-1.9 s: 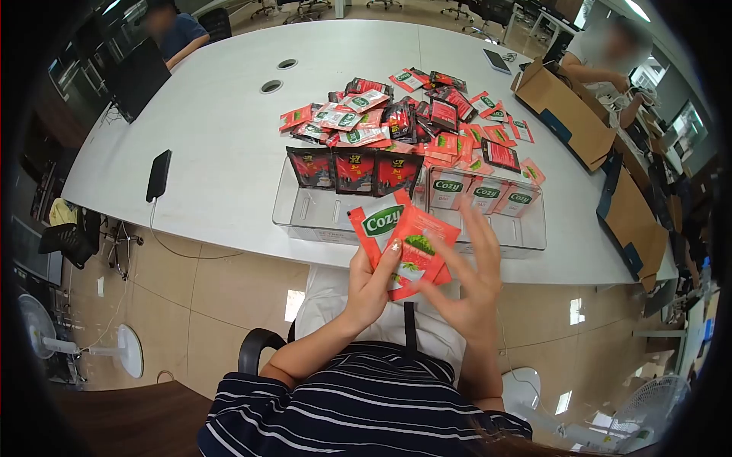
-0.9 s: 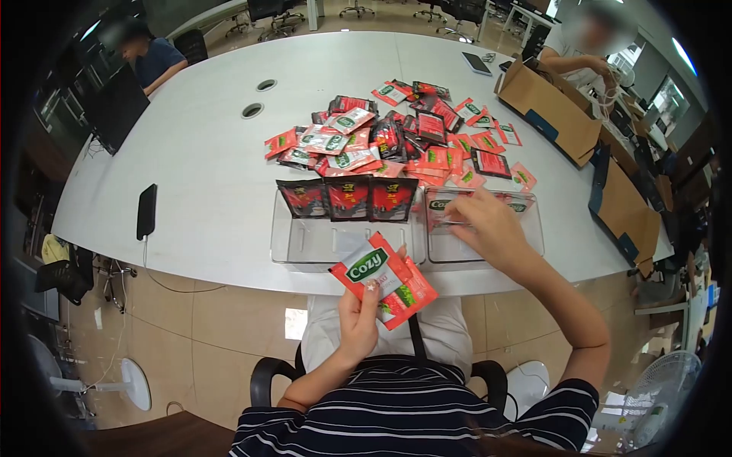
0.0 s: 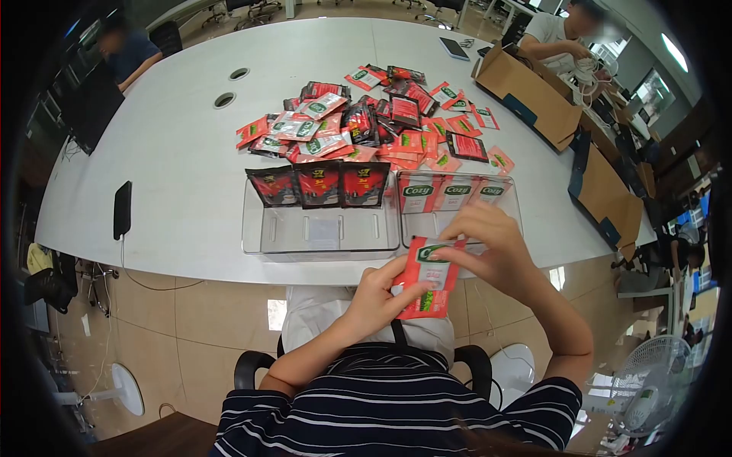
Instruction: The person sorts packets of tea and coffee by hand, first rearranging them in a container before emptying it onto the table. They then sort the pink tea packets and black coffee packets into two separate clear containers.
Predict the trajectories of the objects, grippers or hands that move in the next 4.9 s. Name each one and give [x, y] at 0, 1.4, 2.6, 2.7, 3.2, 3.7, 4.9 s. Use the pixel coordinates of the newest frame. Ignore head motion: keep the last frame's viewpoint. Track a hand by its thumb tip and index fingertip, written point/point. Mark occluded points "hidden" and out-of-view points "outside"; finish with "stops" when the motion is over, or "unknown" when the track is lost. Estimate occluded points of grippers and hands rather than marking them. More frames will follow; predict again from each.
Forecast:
pink Cozy tea packet: [431, 271] [456, 195] stops
pink Cozy tea packet: [423, 304] [446, 287] [490, 195] stops
left hand: [427, 288]/[426, 259] [423, 287]/[429, 270] [407, 253]/[419, 244] [407, 253]/[420, 244] [408, 257]/[420, 244] [409, 259]/[419, 243] [409, 263]/[419, 245]
right hand: [445, 254]/[449, 240] [450, 263]/[435, 261] [493, 199]/[497, 168] [493, 200]/[497, 168] [488, 189]/[497, 167] [405, 130]/[395, 107] [369, 116]/[359, 105]

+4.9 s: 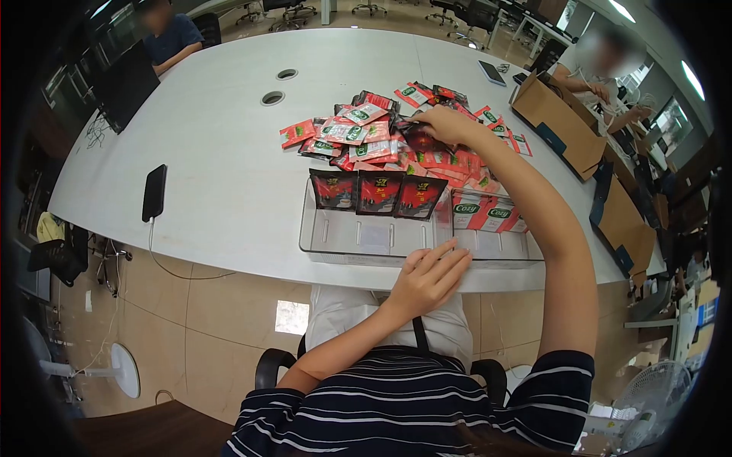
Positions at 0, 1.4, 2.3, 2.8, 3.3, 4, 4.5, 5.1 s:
black coffee packet: hidden [468, 227] [393, 139] [373, 189] [329, 191] stops
black coffee packet: hidden [329, 275] [256, 224] [257, 224] [255, 223] [228, 251] [367, 262] [385, 192]
black coffee packet: hidden [333, 241] [273, 205] [276, 206] [274, 207] [222, 225] [347, 249] [314, 260]
left hand: [455, 274]/[468, 257] [304, 278]/[334, 239] [232, 220]/[249, 192] [233, 219]/[250, 191] [232, 218]/[251, 190] [201, 267]/[202, 221] [336, 290]/[343, 252] [308, 281]/[295, 265]
right hand: [421, 133]/[411, 121] [477, 248]/[472, 223] [402, 158]/[394, 134] [359, 191]/[367, 173] [328, 199]/[320, 159] [313, 223]/[307, 184] [389, 257]/[389, 234] [401, 187]/[408, 172]

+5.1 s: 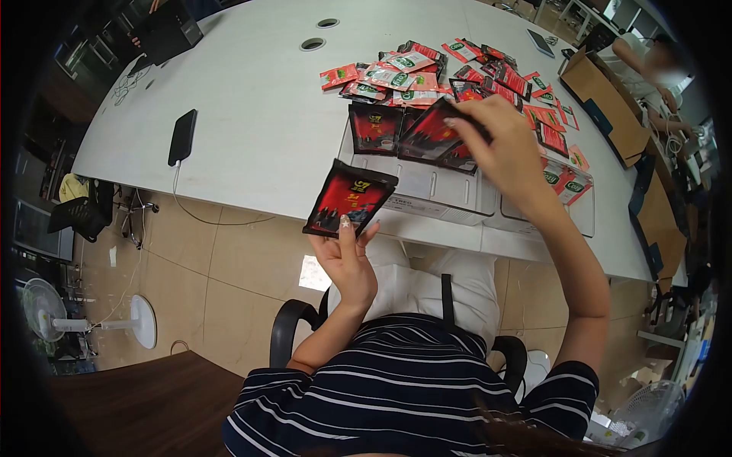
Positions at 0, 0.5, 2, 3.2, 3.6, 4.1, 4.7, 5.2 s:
black coffee packet: [435, 131] [418, 135] stops
black coffee packet: [350, 201] [347, 199] [464, 152] stops
left hand: [341, 222]/[328, 204] [334, 214]/[322, 199] outside unknown
right hand: [454, 127]/[461, 112] [414, 149]/[413, 93] [471, 157]/[474, 127] unknown

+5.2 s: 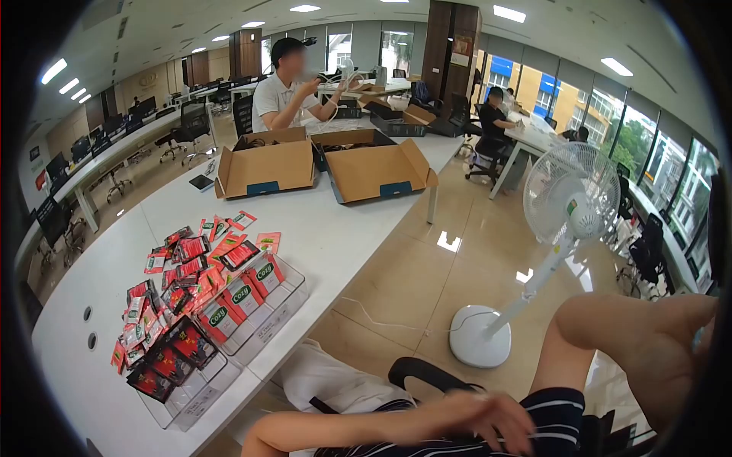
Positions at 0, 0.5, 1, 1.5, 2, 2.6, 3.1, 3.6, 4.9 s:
black office chair: [421, 371] [421, 371] [421, 371] [421, 371] [421, 371] [421, 371] hidden hidden outside
left hand: [487, 409]/[523, 426] [317, 402]/[324, 396] outside outside outside outside outside outside outside

